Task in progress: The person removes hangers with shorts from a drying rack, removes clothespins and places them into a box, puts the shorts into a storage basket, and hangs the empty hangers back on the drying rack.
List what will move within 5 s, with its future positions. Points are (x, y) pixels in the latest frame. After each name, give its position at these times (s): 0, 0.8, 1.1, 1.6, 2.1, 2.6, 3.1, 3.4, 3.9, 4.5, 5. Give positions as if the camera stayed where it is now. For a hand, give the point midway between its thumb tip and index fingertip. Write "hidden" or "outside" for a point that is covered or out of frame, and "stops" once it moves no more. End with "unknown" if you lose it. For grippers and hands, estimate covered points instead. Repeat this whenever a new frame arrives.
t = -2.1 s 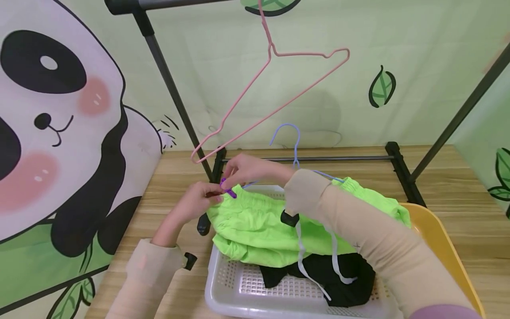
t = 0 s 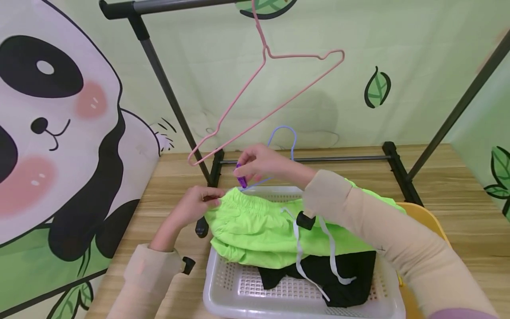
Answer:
purple clothespin: (241, 178) (275, 186) (290, 188) (311, 194) (331, 201) (352, 205) (374, 213) (381, 219) (400, 241) (408, 260) (414, 260)
right hand: (235, 170) (265, 177) (278, 178) (297, 184) (317, 190) (334, 191) (354, 199) (362, 205) (379, 224) (386, 239) (390, 242)

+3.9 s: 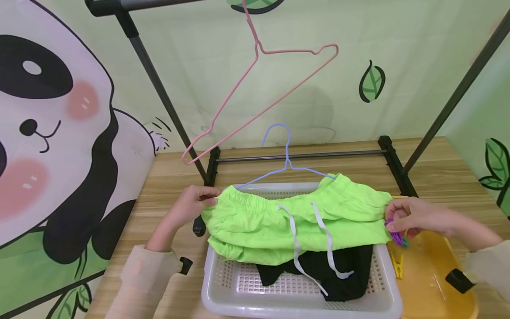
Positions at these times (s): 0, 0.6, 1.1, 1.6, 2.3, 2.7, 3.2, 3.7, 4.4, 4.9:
purple clothespin: (396, 236) (404, 254) (410, 254) (411, 257) (410, 260) (408, 258) stops
right hand: (375, 219) (382, 234) (386, 237) (388, 239) (389, 239) (386, 238) (389, 234) (395, 218) (378, 183) (355, 173)

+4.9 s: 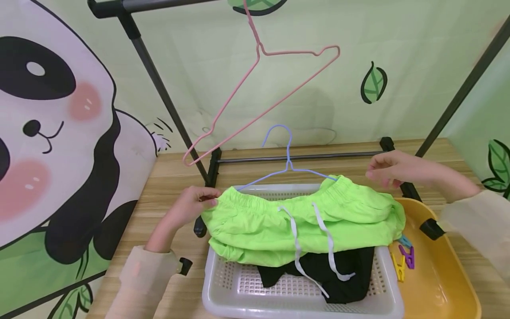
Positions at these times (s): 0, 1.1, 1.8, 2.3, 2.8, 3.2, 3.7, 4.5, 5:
neon green shorts: (303, 225) (303, 225) (303, 225) (305, 223) (306, 222) (306, 220) (307, 217) stops
left hand: (220, 195) (220, 195) (224, 193) (229, 190) (238, 185) (245, 181) (253, 174) (261, 169) (264, 172)
right hand: (356, 175) (334, 180) (333, 183) (338, 181) (341, 179) (343, 177) (344, 173) (336, 170) (333, 173)

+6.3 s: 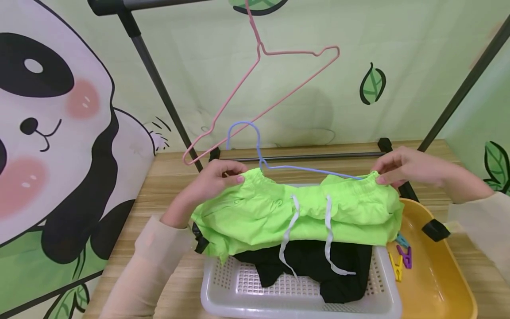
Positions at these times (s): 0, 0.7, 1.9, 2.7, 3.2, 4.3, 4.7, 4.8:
blue wire hanger: (265, 172) (253, 167) (262, 175) (265, 180) (265, 179) (288, 175) (309, 168) (314, 165)
left hand: (245, 175) (234, 173) (241, 180) (244, 183) stops
right hand: (361, 179) (368, 186) (361, 179) (343, 177) (345, 180) (368, 166) (389, 160) (393, 159)

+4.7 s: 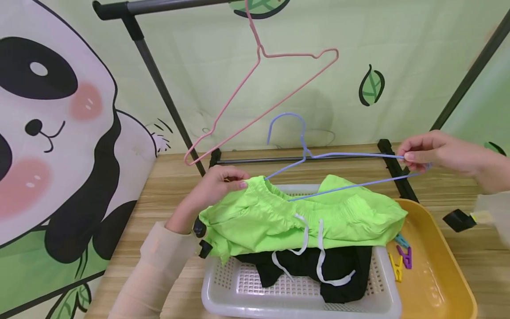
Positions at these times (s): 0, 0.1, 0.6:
blue wire hanger: (309, 168) (313, 166) (333, 158)
right hand: (387, 161) (392, 159) (410, 153)

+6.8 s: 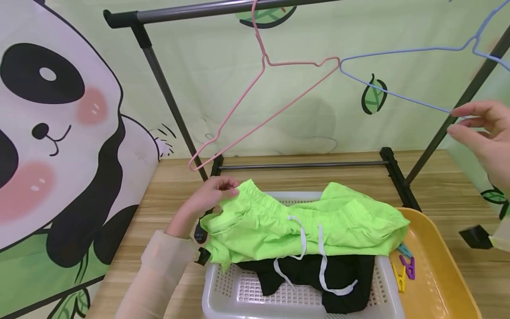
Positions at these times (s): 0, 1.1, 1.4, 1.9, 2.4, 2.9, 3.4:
neon green shorts: (301, 229) (301, 229) (302, 229) (302, 229) (302, 228) (303, 219) (304, 207)
left hand: (236, 189) (237, 189) (236, 189) (237, 189) (236, 189) (241, 179) (246, 170)
right hand: (425, 126) (354, 174) (347, 184) (341, 199) (344, 202) (349, 180) (356, 155)

